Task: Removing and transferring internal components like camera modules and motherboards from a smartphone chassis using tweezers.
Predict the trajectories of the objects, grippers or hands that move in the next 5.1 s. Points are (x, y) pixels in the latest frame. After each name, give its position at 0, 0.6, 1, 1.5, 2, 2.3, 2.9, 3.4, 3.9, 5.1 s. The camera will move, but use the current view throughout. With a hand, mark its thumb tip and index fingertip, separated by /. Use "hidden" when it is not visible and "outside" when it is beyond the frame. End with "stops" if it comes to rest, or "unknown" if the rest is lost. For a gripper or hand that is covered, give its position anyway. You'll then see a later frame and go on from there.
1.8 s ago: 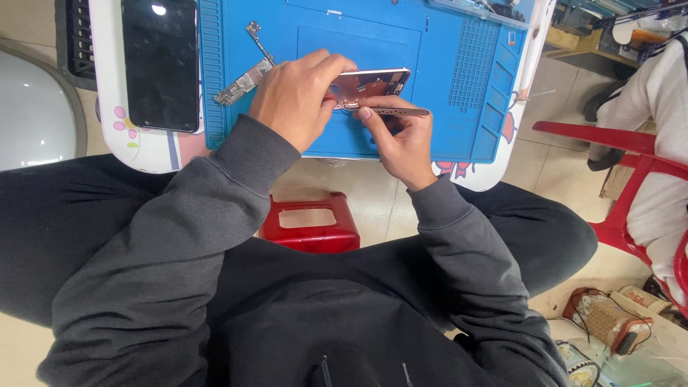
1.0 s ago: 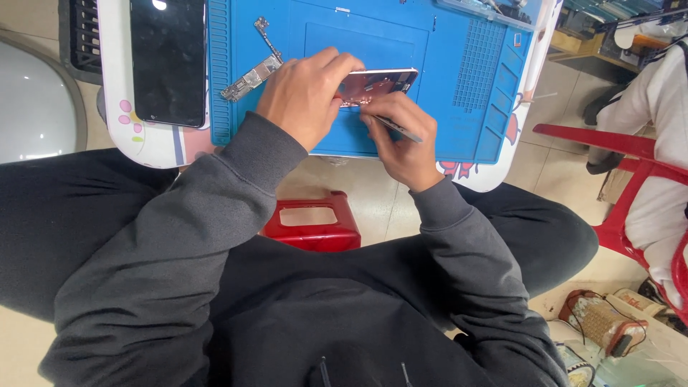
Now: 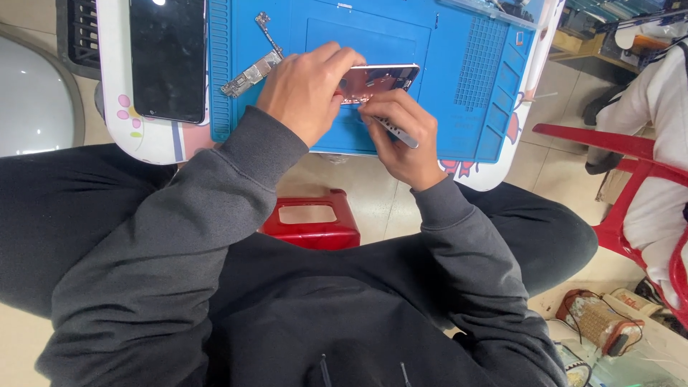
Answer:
rose-gold phone chassis: (372, 83) (372, 83) (371, 83) (373, 69) (373, 68) (374, 71) (370, 70) (368, 71) (366, 71) (359, 65)
metal tweezers: (391, 128) (397, 126) (465, 104) (441, 124) stops
silver precision screwdriver: hidden hidden outside outside outside outside (446, 23) (398, 39) (395, 38) (369, 28)
left hand: (338, 94)/(357, 64) (337, 94)/(359, 64) (337, 90)/(357, 64) (339, 74)/(363, 50) (343, 78)/(362, 49) (344, 79)/(361, 50) (342, 77)/(363, 51) (340, 73)/(358, 55) (340, 74)/(357, 58) (339, 77)/(337, 41)
right hand: (367, 112)/(361, 115) (370, 111)/(367, 112) (460, 97)/(451, 83) (463, 107)/(443, 95) outside outside (412, 39)/(419, 43) (373, 51)/(389, 51) (373, 50)/(388, 51) (357, 33)/(355, 27)

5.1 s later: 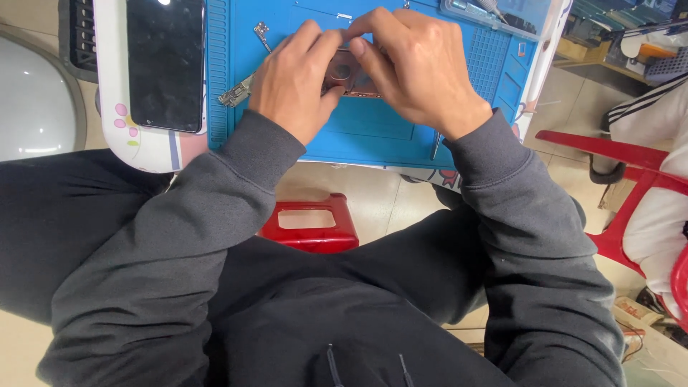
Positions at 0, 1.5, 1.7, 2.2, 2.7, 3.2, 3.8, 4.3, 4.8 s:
silver precision screwdriver: (364, 45) (364, 67) (358, 75) (357, 73) (357, 77) (356, 74) (362, 71) (438, 106) (363, 116)
left hand: (339, 85)/(337, 49) (326, 88)/(327, 87) (327, 91)/(324, 87) (328, 87)/(326, 85) (329, 89)/(326, 84) (325, 88)/(326, 91) (319, 86)/(324, 87) (315, 86)/(330, 85) (320, 88)/(314, 84)
right hand: (356, 44)/(354, 36) (369, 40)/(353, 30) (355, 38)/(356, 34) (372, 37)/(353, 32) (354, 38)/(352, 40) (360, 37)/(356, 31) (368, 37)/(360, 24) (448, 69)/(442, 69) (356, 105)/(346, 95)

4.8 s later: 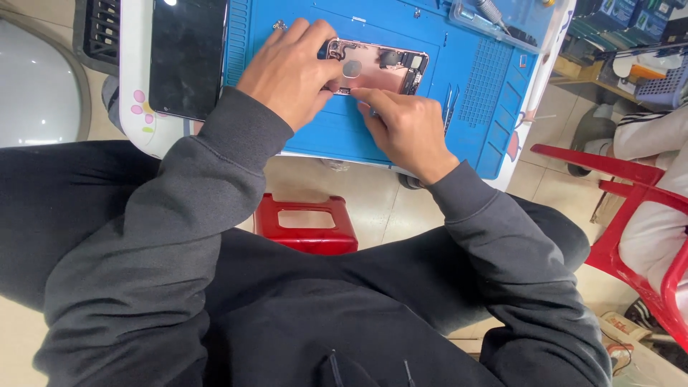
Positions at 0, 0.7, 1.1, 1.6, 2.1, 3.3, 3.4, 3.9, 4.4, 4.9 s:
rose-gold phone chassis: (374, 69) (371, 61) (371, 61) (373, 61) (377, 74) (381, 89) (381, 90) (381, 93) (376, 95) (374, 89)
silver precision screwdriver: (374, 112) (369, 113) (368, 107) (372, 102) (442, 96) (431, 81) (431, 83) (429, 90) (425, 96) (428, 96)
left hand: (330, 87)/(324, 82) (331, 88)/(327, 82) (327, 86)/(327, 80) (327, 85)/(323, 80) (325, 82)/(325, 81) (370, 57)/(372, 43) (372, 54)/(373, 42) (374, 55)/(370, 22) (377, 56)/(375, 30) (362, 44)/(372, 20)
right hand: (365, 104)/(356, 94) (378, 93)/(343, 88) (376, 92)/(342, 90) (355, 97)/(351, 86) (407, 81)/(410, 89) (401, 75)/(408, 93) (402, 77)/(406, 92) (402, 83)/(404, 99) (395, 94)/(396, 106) (398, 91)/(397, 104)

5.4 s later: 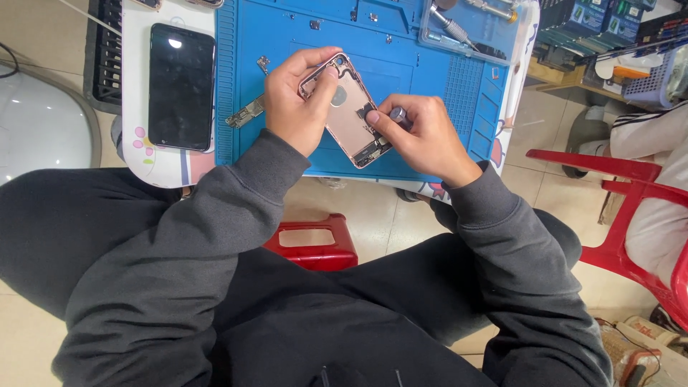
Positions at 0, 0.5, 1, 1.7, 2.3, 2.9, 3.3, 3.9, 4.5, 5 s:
rose-gold phone chassis: (348, 112) (352, 110) (365, 101) (360, 100) (385, 90) (362, 95) (365, 96) (370, 95) (366, 99) (363, 97)
metal tweezers: (421, 165) (421, 165) (421, 165) (421, 165) (421, 165) (421, 165) (421, 165) (421, 165) (475, 115) (507, 123)
silver precision screwdriver: (398, 116) (402, 108) (413, 92) (503, 2) (490, 7) (465, 18) stops
left hand: (332, 69)/(339, 50) (329, 70)/(330, 66) (334, 87)/(343, 78) (325, 86)/(333, 76) (344, 79)/(355, 69) (327, 88)/(329, 78) (333, 88)/(334, 75) (334, 88)/(348, 75) (333, 106)/(343, 89) (332, 107)/(344, 83)
right hand: (370, 113)/(373, 127) (372, 106)/(375, 117) (386, 89)/(390, 90) outside/(523, 1) (528, 22)/(524, 11) (441, 139)/(460, 127) (446, 134)/(451, 138) (445, 134)/(449, 140) (439, 134)/(451, 138) (480, 128)/(474, 103)

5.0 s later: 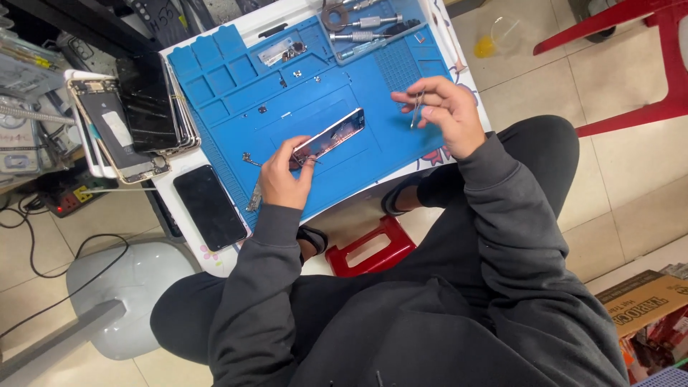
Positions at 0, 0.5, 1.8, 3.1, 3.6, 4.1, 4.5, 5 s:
metal tweezers: (417, 110) (434, 91) (425, 86) (353, 153) (345, 149) (354, 147) (359, 149) (346, 151)
left hand: (312, 158)/(308, 139) (313, 161)/(306, 125) (313, 163)/(306, 134) (309, 167)/(306, 138) (310, 163)/(313, 136) (316, 161)/(309, 142) stops
right hand: (423, 107)/(409, 89) (412, 90)/(416, 96) (404, 87)/(403, 90) (331, 160)/(328, 158) (325, 155)/(321, 155) (333, 153)/(333, 152) (336, 153)/(336, 152) (325, 158)/(325, 158)

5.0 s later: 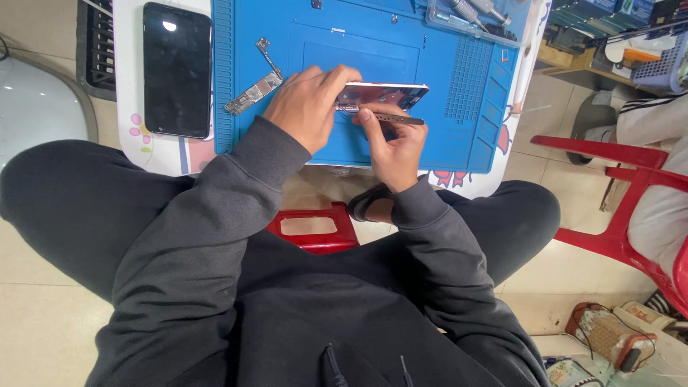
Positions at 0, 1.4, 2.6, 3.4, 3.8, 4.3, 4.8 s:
metal tweezers: (390, 117) (387, 116) (439, 116) (429, 116) (429, 116) (429, 116) hidden
silver precision screwdriver: (484, 5) (484, 5) (484, 5) (484, 5) outside (462, 49) (378, 81)
left hand: (323, 101)/(353, 82) (324, 103)/(353, 86) (329, 99)/(348, 65) (332, 101)/(351, 72) (333, 104)/(350, 72) stops
right hand: (364, 110)/(360, 110) (363, 110)/(360, 109) (432, 120)/(431, 107) (515, 11)/(511, 5) (504, 3)/outside (497, 30)/(486, 28) (377, 77)/(379, 79)

